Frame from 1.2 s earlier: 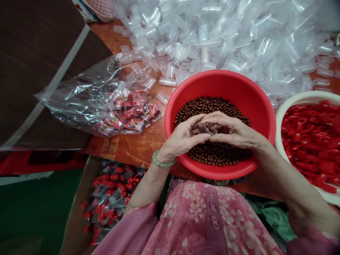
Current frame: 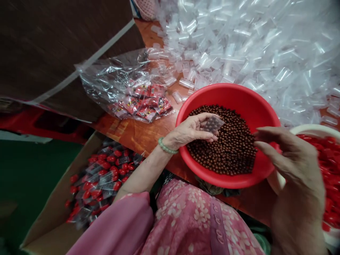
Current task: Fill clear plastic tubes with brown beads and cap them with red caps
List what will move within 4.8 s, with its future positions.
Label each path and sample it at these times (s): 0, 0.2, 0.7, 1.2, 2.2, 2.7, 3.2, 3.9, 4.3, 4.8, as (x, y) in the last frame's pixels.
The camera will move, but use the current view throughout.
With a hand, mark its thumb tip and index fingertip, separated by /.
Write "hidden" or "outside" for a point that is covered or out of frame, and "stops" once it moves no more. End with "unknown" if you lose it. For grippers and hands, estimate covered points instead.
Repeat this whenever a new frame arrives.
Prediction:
clear plastic tube of brown beads: (212, 125) (213, 125) (214, 132) (211, 130) (205, 135) (211, 136) (209, 136) (211, 142) (208, 140) (207, 140)
red plastic cap: hidden hidden hidden (266, 147) (220, 144) (228, 141) (223, 147) (229, 137) (214, 134) (213, 133)
left hand: (215, 139)/(221, 120) (216, 136)/(220, 119) (219, 143)/(217, 134) (220, 139)/(217, 133) (219, 144)/(213, 136) (229, 148)/(218, 141) (225, 147)/(218, 140) (225, 154)/(221, 149) (225, 154)/(213, 150) (222, 151)/(209, 149)
right hand: (256, 142)/(258, 132) (286, 159)/(288, 159) unknown

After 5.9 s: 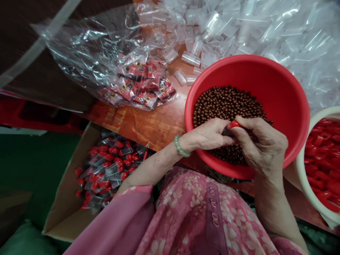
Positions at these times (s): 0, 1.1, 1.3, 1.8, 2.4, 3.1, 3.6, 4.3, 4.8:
clear plastic tube of brown beads: (227, 132) (239, 135) (240, 138) (231, 142) (230, 142) (230, 141) (229, 139) (234, 141) (237, 142)
red plastic cap: (234, 125) (246, 126) (248, 129) (241, 137) (241, 136) (239, 138) (237, 134) (249, 141) (252, 142)
left hand: (242, 144)/(230, 142) (273, 147)/(241, 150) (273, 156)/(243, 154) (251, 155)/(240, 149) (255, 158)/(236, 152) (244, 153)/(237, 151) (239, 149)/(232, 149) (253, 152)/(247, 150) (258, 154)/(251, 152)
right hand: (234, 130)/(232, 122) (218, 144)/(243, 113) (219, 145)/(245, 117) (237, 151)/(239, 132) (240, 142)/(236, 134) (239, 143)/(232, 138) (235, 140)/(230, 134) (245, 145)/(244, 139) (251, 146)/(245, 141)

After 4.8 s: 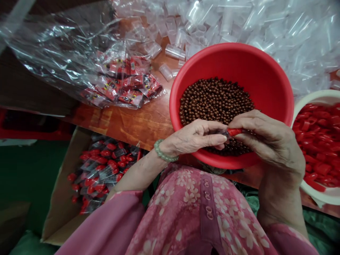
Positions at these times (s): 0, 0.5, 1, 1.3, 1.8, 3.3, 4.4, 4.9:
clear plastic tube of brown beads: (219, 133) (222, 136) (221, 141) (220, 141) (220, 135) (223, 134) (223, 130) (220, 133)
red plastic cap: (234, 132) (235, 132) (236, 132) (233, 131) (233, 124) (232, 126) (231, 123) (229, 126)
left hand: (237, 143)/(234, 142) (237, 141)/(232, 145) (234, 139)/(232, 148) (236, 136)/(230, 149) (233, 129)/(231, 141) (234, 126)/(240, 125) (230, 124)/(236, 136) (233, 128)/(238, 133)
right hand: (234, 136)/(227, 131) (234, 138)/(225, 137) (237, 138)/(227, 138) (234, 137)/(222, 135) (223, 142)/(223, 112) (232, 130)/(221, 122) (230, 129)/(227, 115) (229, 132)/(223, 125)

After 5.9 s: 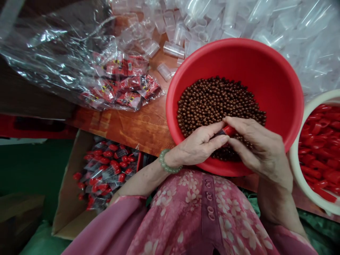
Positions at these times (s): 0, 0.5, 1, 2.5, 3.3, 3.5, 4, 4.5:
clear plastic tube of brown beads: (219, 135) (219, 135) (216, 135) (218, 135) (216, 133) (217, 135) (219, 136) (224, 143)
red plastic cap: (229, 130) (225, 128) (220, 128) (226, 124) (221, 122) (221, 124) (223, 128) (231, 137)
left hand: (235, 137)/(243, 132) (235, 143)/(243, 132) (232, 139)/(237, 127) (239, 147)/(227, 127) (230, 137)/(221, 129) (229, 137)/(221, 132) (230, 143)/(226, 120) (232, 153)/(235, 117)
right hand: (225, 141)/(221, 120) (210, 147)/(221, 115) (210, 146)/(214, 118) (212, 154)/(228, 115) (213, 142)/(221, 115) (210, 144)/(219, 118) (215, 152)/(219, 126) (224, 143)/(218, 133)

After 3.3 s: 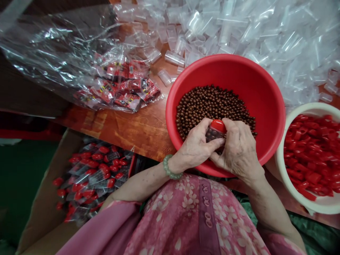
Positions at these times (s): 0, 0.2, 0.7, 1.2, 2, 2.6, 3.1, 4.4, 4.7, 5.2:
clear plastic tube of brown beads: (214, 136) (214, 138) (216, 139) (220, 145) (217, 145) (219, 152) (214, 140) (217, 150) (213, 152) (211, 148)
red plastic cap: (218, 126) (218, 128) (220, 132) (227, 139) (224, 141) (224, 147) (219, 133) (220, 139) (221, 139) (218, 136)
left hand: (226, 140)/(218, 133) (226, 140)/(218, 135) (226, 146)/(222, 124) (228, 155)/(230, 122) (230, 155)/(226, 122) (224, 160)/(228, 128) (233, 146)/(227, 121) (241, 172)/(235, 129) (228, 133)/(231, 124) (221, 124)/(235, 121)
right hand: (210, 144)/(218, 120) (207, 146)/(217, 122) (212, 154)/(216, 130) (221, 145)/(215, 135) (220, 148)/(215, 140) (219, 153)/(216, 154) (202, 164)/(217, 120) (206, 162)/(214, 131) (201, 155)/(212, 128) (199, 154)/(214, 128)

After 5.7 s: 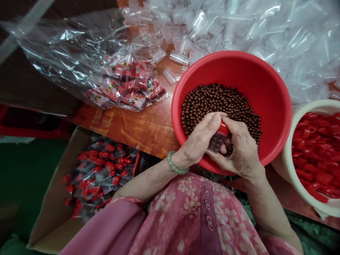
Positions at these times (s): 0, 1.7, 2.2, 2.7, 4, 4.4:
clear plastic tube of brown beads: (217, 142) (140, 159) hidden hidden hidden hidden
red plastic cap: (223, 129) (138, 150) hidden hidden hidden hidden
clear plastic tube: (169, 76) (169, 76) (169, 76) hidden hidden (200, 117)
left hand: (226, 116)/(229, 117) (137, 158)/(142, 146) (106, 137)/(108, 130) (171, 81)/(175, 80) (202, 115)/(202, 88) (193, 109)/(193, 84)
right hand: (206, 149)/(219, 117) (195, 165)/(197, 136) (204, 148)/(205, 140) (205, 143)/(206, 139) (215, 126)/(212, 128) (199, 122)/(197, 115)

